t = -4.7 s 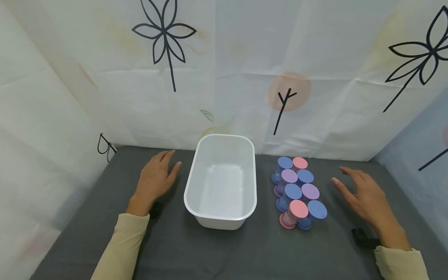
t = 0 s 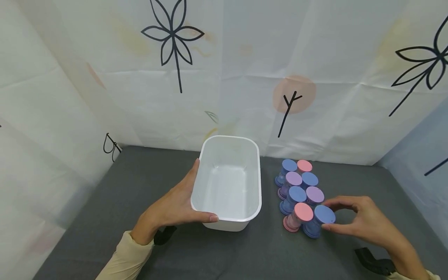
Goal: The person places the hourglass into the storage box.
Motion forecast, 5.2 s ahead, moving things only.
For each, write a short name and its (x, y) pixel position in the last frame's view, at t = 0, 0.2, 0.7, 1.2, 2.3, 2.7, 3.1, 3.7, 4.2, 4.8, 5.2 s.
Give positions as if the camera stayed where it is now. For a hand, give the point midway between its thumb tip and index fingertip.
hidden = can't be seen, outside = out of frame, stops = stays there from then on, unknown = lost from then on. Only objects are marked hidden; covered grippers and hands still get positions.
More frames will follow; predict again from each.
blue hourglass: (318, 222) (320, 223) (320, 224) (320, 225) (337, 219) (328, 196) (294, 178) (261, 160) (243, 149) (233, 142) (224, 142)
right hand: (322, 218) (324, 218) (325, 220) (325, 222) (350, 212) (340, 187) (307, 170) (267, 151) (244, 139) (232, 131) (224, 130)

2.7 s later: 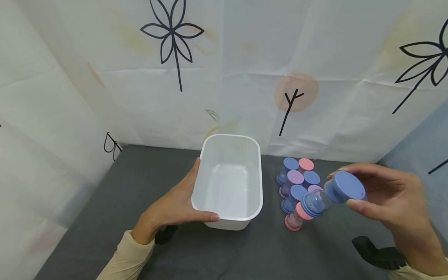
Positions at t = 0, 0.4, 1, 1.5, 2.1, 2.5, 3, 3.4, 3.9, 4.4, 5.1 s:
blue hourglass: (330, 195) (296, 177) (262, 158) (242, 148) (234, 140) (225, 140) (220, 146) (219, 150) (217, 157) (219, 158) (220, 160)
right hand: (343, 186) (309, 169) (269, 150) (245, 138) (233, 130) (225, 129) (219, 135) (217, 141) (215, 147) (217, 150) (217, 152)

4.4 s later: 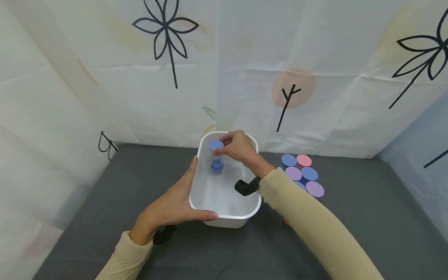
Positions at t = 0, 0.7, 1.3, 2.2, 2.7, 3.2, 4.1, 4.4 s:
right hand: (214, 148) (214, 150) (214, 152) (215, 152) (213, 146) (216, 136) (240, 147) (256, 155)

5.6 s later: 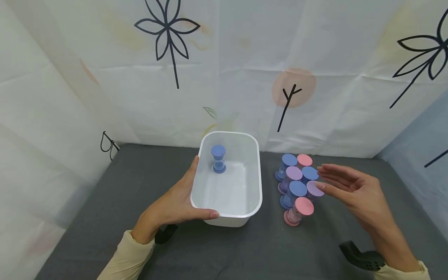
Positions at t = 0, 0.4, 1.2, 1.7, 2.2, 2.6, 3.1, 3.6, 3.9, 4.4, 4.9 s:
purple hourglass: (311, 194) (311, 194) (311, 194) (311, 194) (311, 194) (311, 194) (311, 194) (311, 195) (316, 194) (324, 192) (333, 185)
right hand: (320, 177) (331, 178) (326, 183) (324, 187) (318, 188) (317, 189) (315, 190) (316, 190) (323, 188) (332, 185) (345, 180)

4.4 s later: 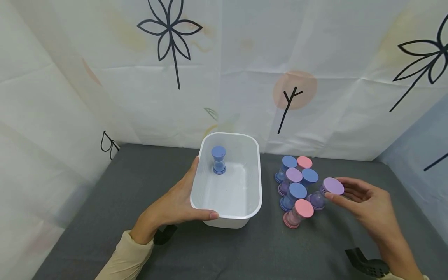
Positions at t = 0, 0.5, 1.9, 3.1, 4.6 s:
purple hourglass: (325, 194) (334, 187) (331, 176) (276, 154) (240, 142)
right hand: (332, 188) (345, 182) (347, 172) (284, 146) (237, 132)

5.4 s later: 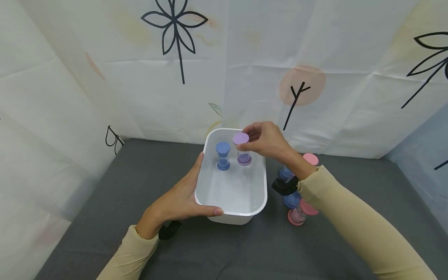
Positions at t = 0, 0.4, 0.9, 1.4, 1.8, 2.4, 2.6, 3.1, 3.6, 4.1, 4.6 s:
purple hourglass: (243, 149) (241, 151) (240, 152) (239, 153) (238, 153) stops
right hand: (239, 142) (238, 143) (236, 145) (236, 145) (236, 146) (235, 150) stops

